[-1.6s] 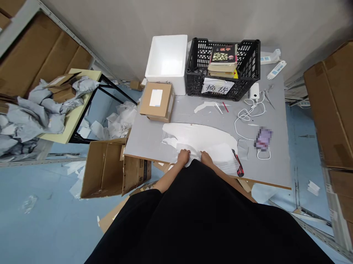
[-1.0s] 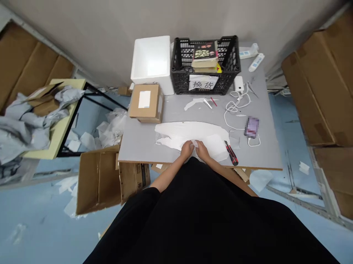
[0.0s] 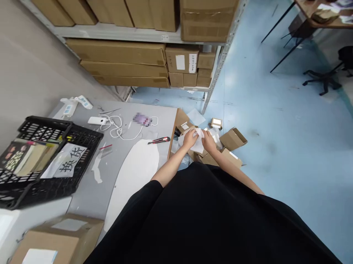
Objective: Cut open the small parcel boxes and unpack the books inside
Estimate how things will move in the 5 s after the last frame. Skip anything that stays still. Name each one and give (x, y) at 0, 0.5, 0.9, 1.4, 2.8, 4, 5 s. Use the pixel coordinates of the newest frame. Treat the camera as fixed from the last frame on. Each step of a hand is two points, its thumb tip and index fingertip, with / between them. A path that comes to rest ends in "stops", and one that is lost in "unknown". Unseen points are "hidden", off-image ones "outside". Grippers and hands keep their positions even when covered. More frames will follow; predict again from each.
small cardboard parcel box with white labels: (55, 242) (55, 242) (55, 242) (55, 242) (55, 242) (83, 216) (128, 174)
white foam wrapping sheet: (198, 141) (206, 144) (196, 155) (203, 146) hidden hidden hidden
left hand: (197, 135)/(198, 134) (201, 141)/(202, 138) (184, 152)/(182, 148) (157, 178)/(154, 175) outside (66, 248)/(58, 253) (113, 197)/(110, 193)
right hand: (204, 139)/(200, 131) (214, 142)/(212, 136) (202, 147)/(201, 140) (174, 158)/(171, 152) (66, 235)/(59, 233) (83, 227)/(73, 211) (133, 185)/(128, 171)

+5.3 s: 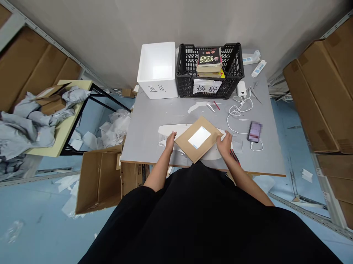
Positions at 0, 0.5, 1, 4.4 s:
left hand: (175, 133)/(177, 134) (178, 134)/(185, 138) (183, 132)/(185, 137) (180, 135)/(183, 138)
right hand: (218, 135)/(222, 131) (213, 129)/(209, 135) (218, 136)/(211, 141) (219, 141)/(217, 140)

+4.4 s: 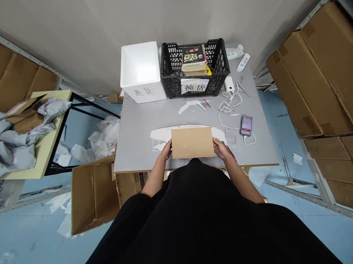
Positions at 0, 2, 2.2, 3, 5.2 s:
left hand: (173, 138)/(177, 141) (176, 146)/(179, 138) (175, 146)/(178, 137) (179, 135)/(181, 138) (179, 136)/(183, 141)
right hand: (213, 140)/(211, 139) (211, 142)/(208, 143) (212, 140)/(208, 141) (207, 131)/(205, 135) (212, 132)/(208, 136)

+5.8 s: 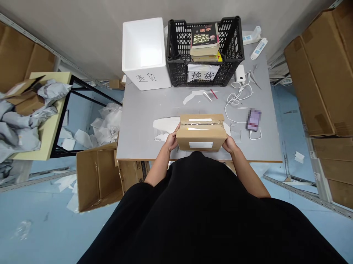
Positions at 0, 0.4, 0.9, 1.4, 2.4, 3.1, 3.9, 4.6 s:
red and black utility knife: hidden hidden hidden (230, 142) (214, 133) (204, 133) (212, 133) (234, 134)
left hand: (181, 133)/(183, 123) (180, 139)/(181, 126) (180, 136)/(182, 128) (191, 139)/(185, 126) (187, 139)/(183, 125) stops
right hand: (220, 132)/(217, 129) (220, 141)/(217, 131) (226, 140)/(224, 138) (229, 144)/(232, 142) (215, 136)/(211, 130) (195, 136)/(190, 133) (203, 136)/(199, 133) (225, 137)/(218, 134)

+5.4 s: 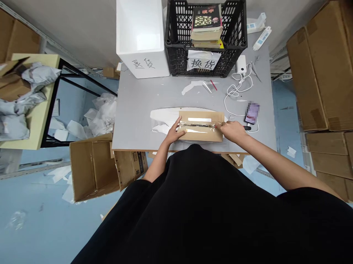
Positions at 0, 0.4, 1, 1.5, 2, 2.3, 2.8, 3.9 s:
red and black utility knife: (234, 128) (244, 130) (241, 137) (234, 139) (234, 141) (234, 143) (234, 143) (228, 137)
left hand: (186, 132)/(180, 116) (185, 131)/(181, 116) (186, 131)/(183, 116) (209, 139)/(203, 121) (214, 145)/(214, 125) (214, 145)/(214, 125) unknown
right hand: (225, 129)/(219, 126) (235, 132)/(225, 128) (237, 134)/(233, 130) (231, 133)/(229, 126) (229, 135)/(226, 127) (229, 138)/(226, 130) (229, 138)/(227, 130) (227, 136)/(229, 138)

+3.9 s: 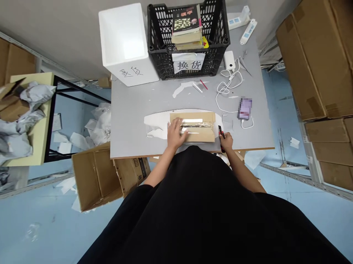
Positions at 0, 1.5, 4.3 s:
left hand: (188, 130)/(183, 119) (164, 128)/(166, 131) unknown
right hand: (220, 135)/(223, 137) (215, 110)/(208, 112) (213, 127)/(213, 125)

